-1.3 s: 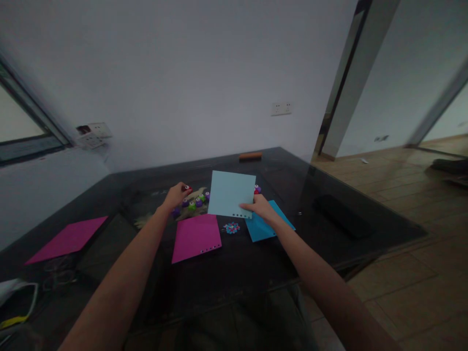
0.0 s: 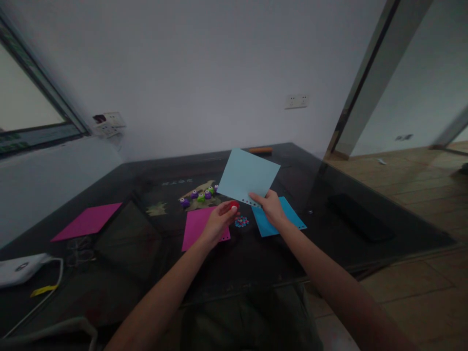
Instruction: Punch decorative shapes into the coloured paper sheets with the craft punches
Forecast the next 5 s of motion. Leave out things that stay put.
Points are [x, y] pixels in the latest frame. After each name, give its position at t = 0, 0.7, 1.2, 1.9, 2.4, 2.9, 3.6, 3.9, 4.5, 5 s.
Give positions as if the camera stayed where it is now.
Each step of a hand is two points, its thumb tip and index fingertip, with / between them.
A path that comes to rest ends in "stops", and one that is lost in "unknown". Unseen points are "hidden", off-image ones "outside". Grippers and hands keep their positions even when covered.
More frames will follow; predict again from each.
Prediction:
light blue paper sheet: [248, 177] [246, 179] [244, 184] stops
right hand: [249, 195]/[250, 190] [249, 195]/[250, 190] [245, 200]/[246, 194] [243, 201]/[246, 195] stops

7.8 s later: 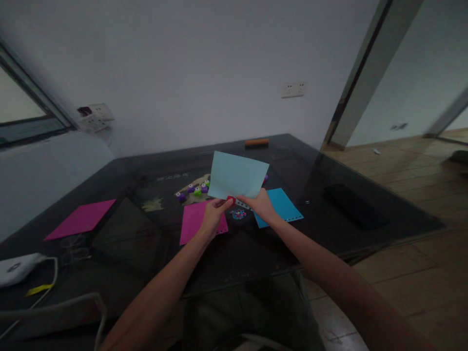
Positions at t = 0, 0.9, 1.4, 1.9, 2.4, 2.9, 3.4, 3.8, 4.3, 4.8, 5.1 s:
light blue paper sheet: [238, 177] [240, 176] [240, 175] [254, 242] [263, 250] [257, 245] stops
red craft punch: [231, 200] [233, 200] [233, 200] [231, 201] [232, 213] [234, 217] stops
left hand: [232, 201]/[233, 200] [234, 202]/[236, 200] [235, 203]/[235, 196] [224, 207]/[232, 200] [232, 226]/[230, 216] [232, 227]/[233, 219] stops
right hand: [237, 196]/[240, 189] [240, 194]/[244, 187] [240, 194]/[243, 187] [254, 211]/[238, 206] [262, 221]/[243, 217] [258, 219]/[243, 219] stops

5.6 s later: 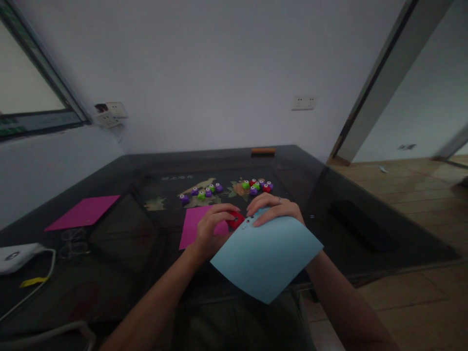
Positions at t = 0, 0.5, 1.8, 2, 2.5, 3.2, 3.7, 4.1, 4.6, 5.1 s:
light blue paper sheet: [265, 252] [279, 185] [291, 161] [289, 160] [268, 171] [254, 178] stops
red craft punch: [235, 219] [234, 204] [256, 192] [257, 192] hidden hidden hidden hidden hidden hidden
left hand: [240, 235]/[233, 220] [238, 207]/[234, 199] [258, 198]/[258, 191] [259, 197]/[259, 190] [242, 201]/[233, 211] [239, 199]/[239, 200] [241, 199]/[240, 200] [241, 200]/[241, 199] [241, 200]/[239, 201] [240, 200]/[237, 203]
right hand: [273, 233]/[256, 227] [274, 187]/[273, 184] [281, 179]/[281, 177] [280, 180]/[280, 177] [262, 189]/[263, 186] [252, 197]/[253, 191] stops

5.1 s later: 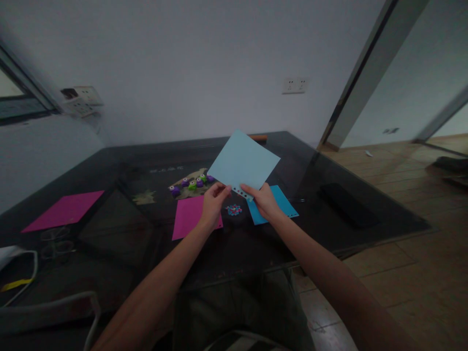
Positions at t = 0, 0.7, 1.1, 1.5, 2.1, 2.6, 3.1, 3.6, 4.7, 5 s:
light blue paper sheet: [244, 166] [243, 166] [244, 166] [239, 161] [245, 172] [260, 213] [257, 217] stops
left hand: [231, 188]/[228, 191] [231, 188]/[230, 189] [235, 190]/[231, 189] [227, 184]/[223, 183] [228, 185]/[223, 184] [245, 200]/[243, 197] [244, 200]/[243, 198] [244, 200]/[243, 200] stops
right hand: [242, 185]/[243, 177] [241, 186]/[241, 179] [241, 186]/[242, 179] [254, 174]/[253, 172] [270, 168]/[272, 160] [255, 180]/[257, 184] [244, 196]/[247, 198] stops

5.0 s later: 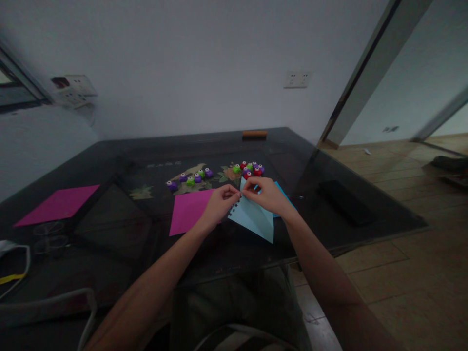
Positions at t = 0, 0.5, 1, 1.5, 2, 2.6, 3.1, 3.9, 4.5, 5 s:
light blue paper sheet: [254, 213] [254, 212] [254, 208] [222, 166] [214, 171] [220, 173] [238, 168] [243, 173] [248, 171] [269, 187]
left hand: [242, 195]/[239, 197] [241, 196]/[238, 198] [242, 194]/[238, 195] [203, 168]/[202, 170] [199, 168]/[198, 170] [204, 170]/[203, 172] [226, 181]/[220, 177] [224, 182]/[222, 184] [227, 184]/[225, 184] [255, 198]/[249, 194]
right hand: [245, 192]/[246, 195] [245, 192]/[245, 196] [250, 184]/[252, 187] [255, 178]/[256, 181] [235, 203]/[233, 205] [230, 200]/[229, 199] [256, 176]/[255, 172] [263, 173]/[265, 168] [268, 170]/[270, 170] [282, 182]/[282, 182]

